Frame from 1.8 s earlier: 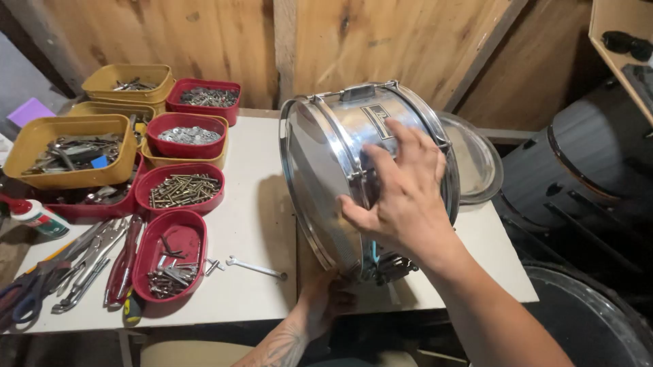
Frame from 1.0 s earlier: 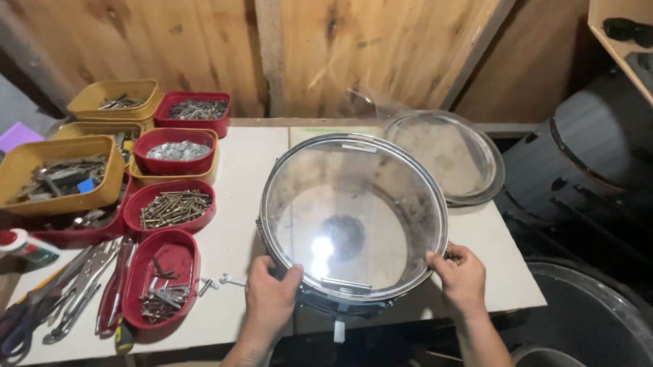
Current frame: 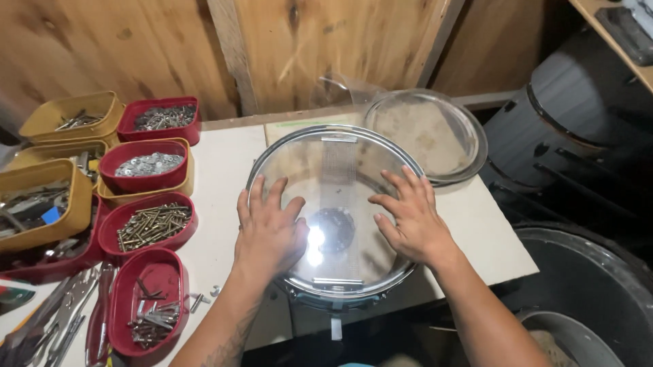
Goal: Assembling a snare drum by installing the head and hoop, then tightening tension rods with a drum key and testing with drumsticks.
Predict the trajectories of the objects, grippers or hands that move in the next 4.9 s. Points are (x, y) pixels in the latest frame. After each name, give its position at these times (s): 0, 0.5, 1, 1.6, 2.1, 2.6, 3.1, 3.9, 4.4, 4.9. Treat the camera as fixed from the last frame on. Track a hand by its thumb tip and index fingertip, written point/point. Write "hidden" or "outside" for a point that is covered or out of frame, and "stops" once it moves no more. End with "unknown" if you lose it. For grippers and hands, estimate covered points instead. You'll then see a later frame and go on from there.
small silver combination wrench: (216, 292) (216, 292) (216, 292) (216, 292) (216, 292) (216, 292) (216, 292) (216, 292) (238, 300) (276, 323)
small T-shaped metal drum key: (198, 301) (198, 301) (198, 301) hidden hidden hidden (268, 293) (297, 286) (292, 290) (292, 290)
left hand: (300, 224)/(301, 206) (304, 223)/(300, 208) (291, 217)/(287, 192) (220, 306)/(222, 290) (215, 303)/(220, 290) (213, 298)/(218, 287) (263, 301)/(272, 288) (273, 304)/(299, 288) (252, 313)/(255, 307) (277, 337)/(279, 318)
right hand: (376, 218)/(374, 204) (374, 220)/(371, 205) (374, 221)/(371, 207) (435, 211)/(433, 191) (414, 252)/(413, 240) (380, 207)/(379, 196) stops

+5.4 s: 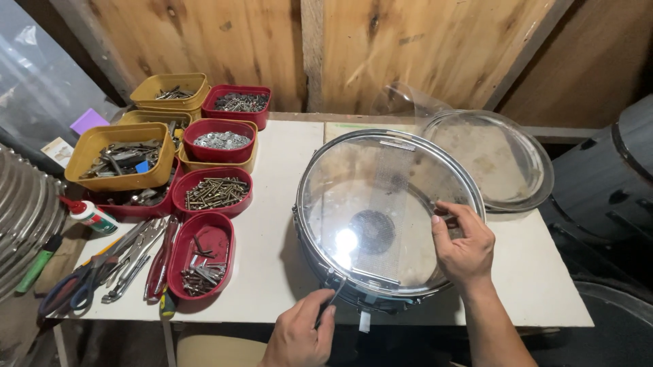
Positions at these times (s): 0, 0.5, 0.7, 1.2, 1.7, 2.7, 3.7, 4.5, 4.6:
small silver combination wrench: (329, 304) (300, 284) (294, 273) (293, 272) (302, 270) (298, 261) (313, 221) hidden hidden
left hand: (331, 310)/(331, 291) (285, 291)/(290, 282) (275, 274)/(275, 267) (272, 270)/(277, 260) (278, 248)/(268, 249) (278, 236)/(267, 240) (331, 204)/(321, 195) (395, 280)/(402, 283) (396, 284)/(403, 290)
right hand: (437, 216)/(437, 206) (436, 216)/(436, 206) (437, 216)/(436, 206) (439, 217)/(438, 207) (465, 214)/(465, 207) (447, 215)/(486, 197) (455, 215)/(484, 194) stops

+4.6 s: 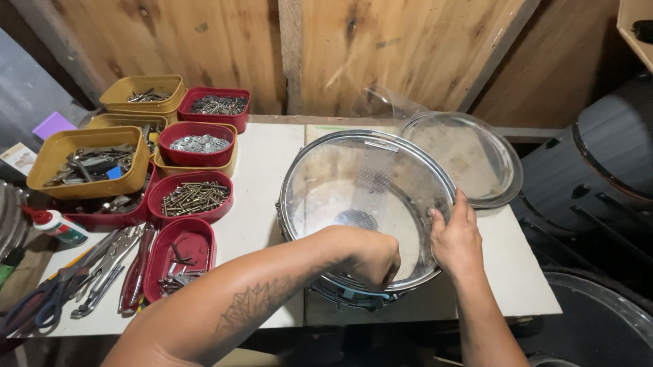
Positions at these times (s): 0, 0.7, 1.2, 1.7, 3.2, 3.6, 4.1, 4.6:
small silver combination wrench: hidden (268, 238) (266, 192) (261, 186) (264, 187) (273, 192) (288, 200) (282, 223)
small T-shaped metal drum key: hidden hidden (276, 197) hidden (274, 203) (272, 202) (270, 200) (265, 210)
left hand: (379, 282)/(385, 288) (316, 273)/(308, 262) (272, 198)/(267, 200) (285, 190)/(269, 198) (275, 145)/(269, 153) (316, 146)/(295, 150) (352, 187)/(332, 189) (338, 255)/(320, 245)
right hand: (434, 210)/(459, 190) (432, 212)/(459, 192) (430, 212)/(457, 192) (428, 212)/(457, 192) (429, 213)/(459, 192) (440, 214)/(456, 192) (449, 213)/(457, 195) (450, 215)/(450, 192)

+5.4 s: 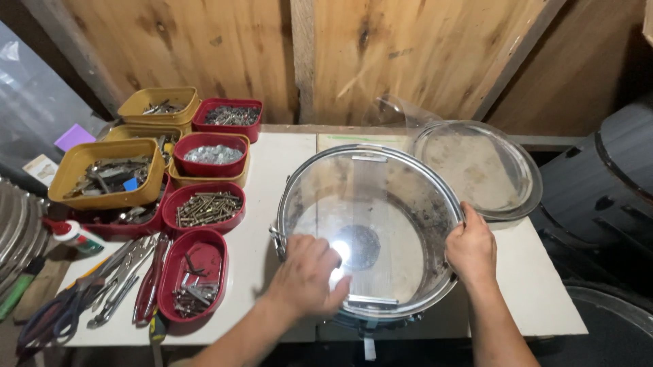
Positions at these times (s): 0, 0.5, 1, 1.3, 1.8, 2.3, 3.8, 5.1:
small silver combination wrench: (283, 248) (276, 203) (271, 167) (281, 158) (282, 157) (282, 158) (258, 129) (306, 168)
small T-shaped metal drum key: (274, 232) (281, 200) (285, 173) hidden hidden hidden hidden (291, 165)
left hand: (346, 278)/(330, 269) (263, 232)/(278, 225) (283, 170)/(283, 170) (290, 164)/(280, 164) (293, 164)/(278, 165) (299, 161)/(281, 167) (283, 125)/(257, 131) (357, 173)/(335, 183)

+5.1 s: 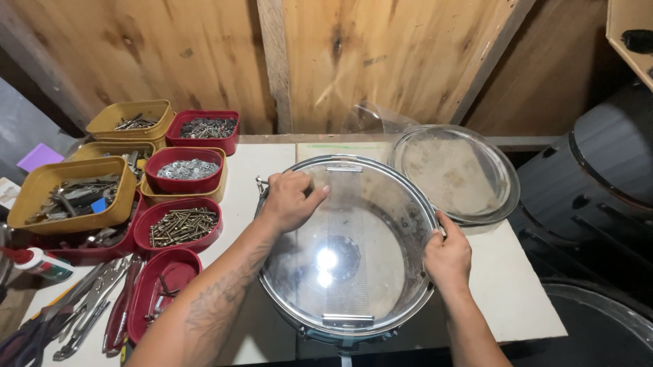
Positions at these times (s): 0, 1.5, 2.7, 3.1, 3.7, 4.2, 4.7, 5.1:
small silver combination wrench: (278, 187) (261, 182) (302, 141) (308, 143) (298, 146) (306, 140) (305, 148) (289, 152)
small T-shaped metal drum key: (261, 183) (265, 192) (306, 145) (312, 148) (307, 149) (313, 148) hidden hidden
left hand: (329, 189)/(308, 200) (266, 191)/(252, 189) (295, 150)/(293, 155) (303, 153)/(296, 156) (296, 152)/(296, 154) (307, 149)/(302, 156) (303, 154)/(299, 157) (296, 154)/(299, 160)

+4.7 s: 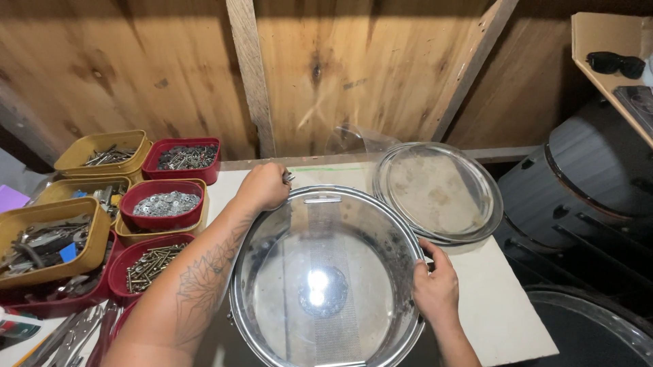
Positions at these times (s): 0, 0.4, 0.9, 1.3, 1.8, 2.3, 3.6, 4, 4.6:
small silver combination wrench: (286, 177) (269, 184) (261, 184) (289, 170) (291, 172) (291, 175) (292, 176) (274, 189) hidden
left hand: (284, 184)/(280, 187) (277, 186)/(280, 191) (272, 185)/(273, 184) (298, 176)/(290, 185) (299, 177)/(287, 184) (291, 181)/(286, 184) (290, 182)/(291, 185) (296, 196)/(305, 178) (220, 329)/(222, 322)

